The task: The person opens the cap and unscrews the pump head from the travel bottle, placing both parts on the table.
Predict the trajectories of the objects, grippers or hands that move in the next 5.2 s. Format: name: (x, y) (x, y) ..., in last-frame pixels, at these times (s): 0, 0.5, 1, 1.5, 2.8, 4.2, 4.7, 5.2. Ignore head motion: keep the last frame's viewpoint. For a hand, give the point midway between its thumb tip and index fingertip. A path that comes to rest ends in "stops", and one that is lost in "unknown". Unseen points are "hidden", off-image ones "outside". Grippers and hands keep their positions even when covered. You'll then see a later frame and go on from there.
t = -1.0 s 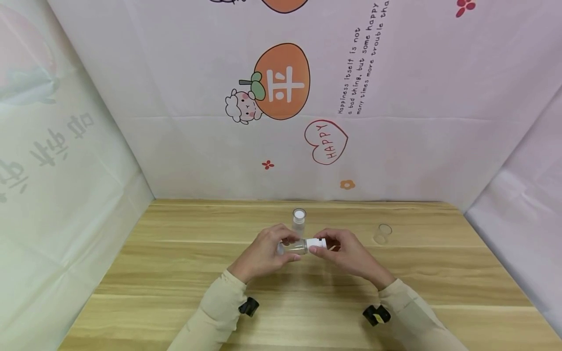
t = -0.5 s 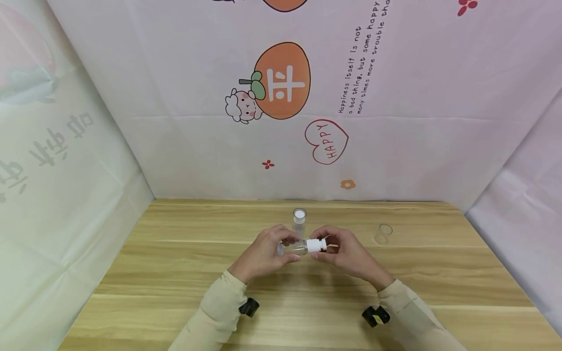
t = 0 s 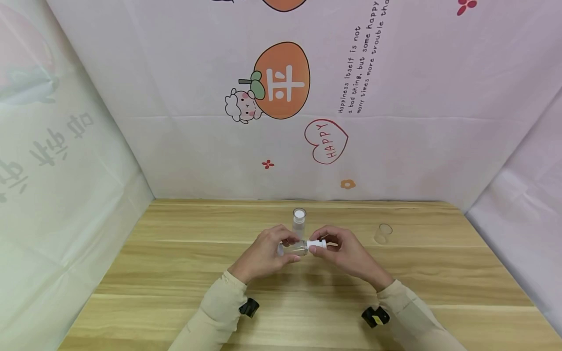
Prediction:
clear travel bottle: (293, 249) (294, 249) (294, 249) (293, 250) (280, 252) (279, 252) (263, 245) (243, 235)
white pump head: (317, 245) (318, 245) (317, 245) (317, 245) (321, 233) stops
left hand: (306, 251) (306, 252) (306, 251) (305, 251) (291, 254) (290, 254) (274, 246) (253, 235)
right hand: (315, 247) (317, 245) (316, 245) (315, 248) (322, 235) (325, 234) stops

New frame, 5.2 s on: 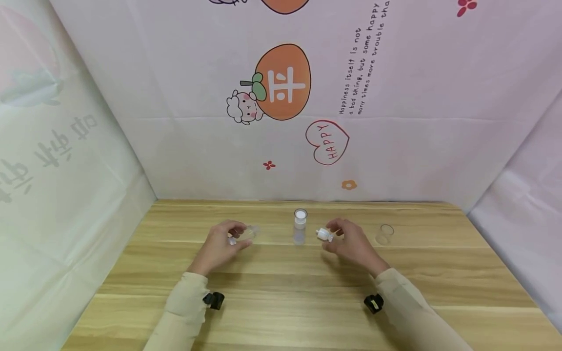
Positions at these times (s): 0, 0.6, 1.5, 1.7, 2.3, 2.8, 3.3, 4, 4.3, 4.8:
clear travel bottle: (244, 235) (225, 226) (212, 228) (212, 229) stops
left hand: (254, 235) (237, 225) (220, 222) (218, 223) stops

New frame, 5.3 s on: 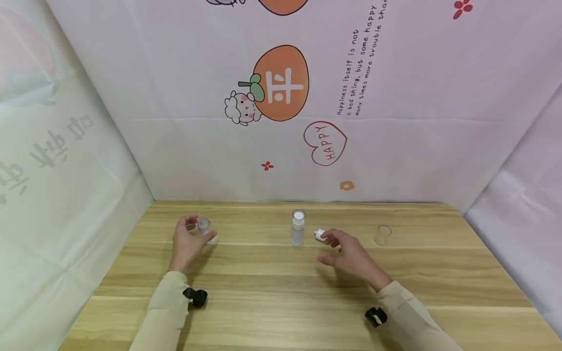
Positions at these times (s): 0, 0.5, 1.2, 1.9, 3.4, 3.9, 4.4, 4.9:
left hand: (211, 224) (210, 217) (231, 209) (269, 219) (304, 229) stops

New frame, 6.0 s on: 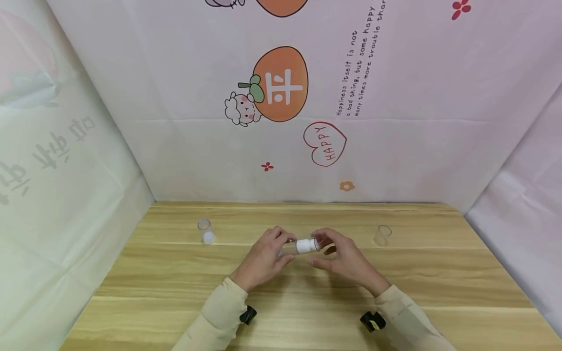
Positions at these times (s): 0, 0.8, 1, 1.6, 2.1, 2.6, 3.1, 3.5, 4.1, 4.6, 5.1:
clear plastic cap: (311, 245) (314, 248) (314, 247) (314, 245) (314, 245) (315, 245) (315, 243) (316, 243) (319, 243) (322, 243) (328, 242)
right hand: (315, 249) (314, 249) (314, 248) (315, 248) (316, 248) (316, 247) (316, 246) (317, 247) (320, 245) (324, 246) (332, 245)

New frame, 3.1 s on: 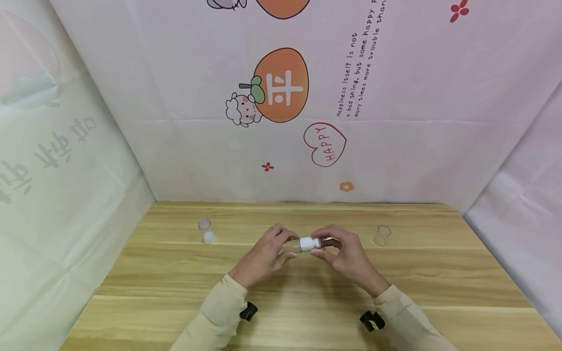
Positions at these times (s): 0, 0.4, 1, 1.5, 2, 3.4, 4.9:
clear travel bottle: (292, 247) (290, 248) (290, 247) (286, 248) (282, 251) (282, 254) (283, 255)
white pump head: (308, 244) (308, 244) (306, 243) (304, 244) (298, 247) (300, 252) (300, 253)
clear plastic cap: (315, 243) (316, 243) (319, 242) (322, 243) (328, 241) (348, 239) (348, 235)
left hand: (303, 248) (302, 249) (301, 248) (298, 248) (292, 251) (293, 256) (294, 256)
right hand: (316, 246) (317, 246) (320, 245) (324, 245) (332, 244) (350, 233) (349, 235)

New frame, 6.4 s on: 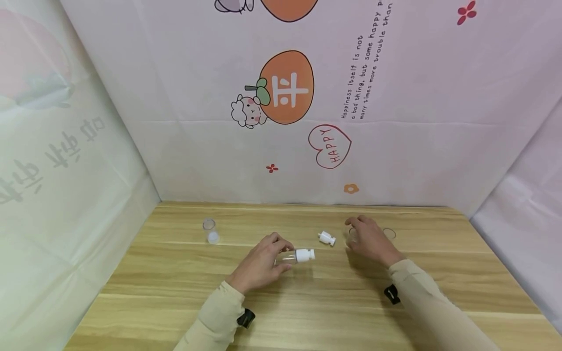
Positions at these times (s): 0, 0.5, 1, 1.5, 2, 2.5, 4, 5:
clear travel bottle: (287, 257) (288, 255) (291, 253) (294, 252) (297, 253) stops
white pump head: (305, 255) (306, 252) (308, 251) (312, 250) (314, 251) stops
left hand: (298, 259) (299, 256) (302, 255) (304, 254) (306, 254) (308, 254) stops
right hand: (353, 233) (347, 234) (335, 242) (322, 251) (317, 258) (315, 255) (315, 257) (314, 251)

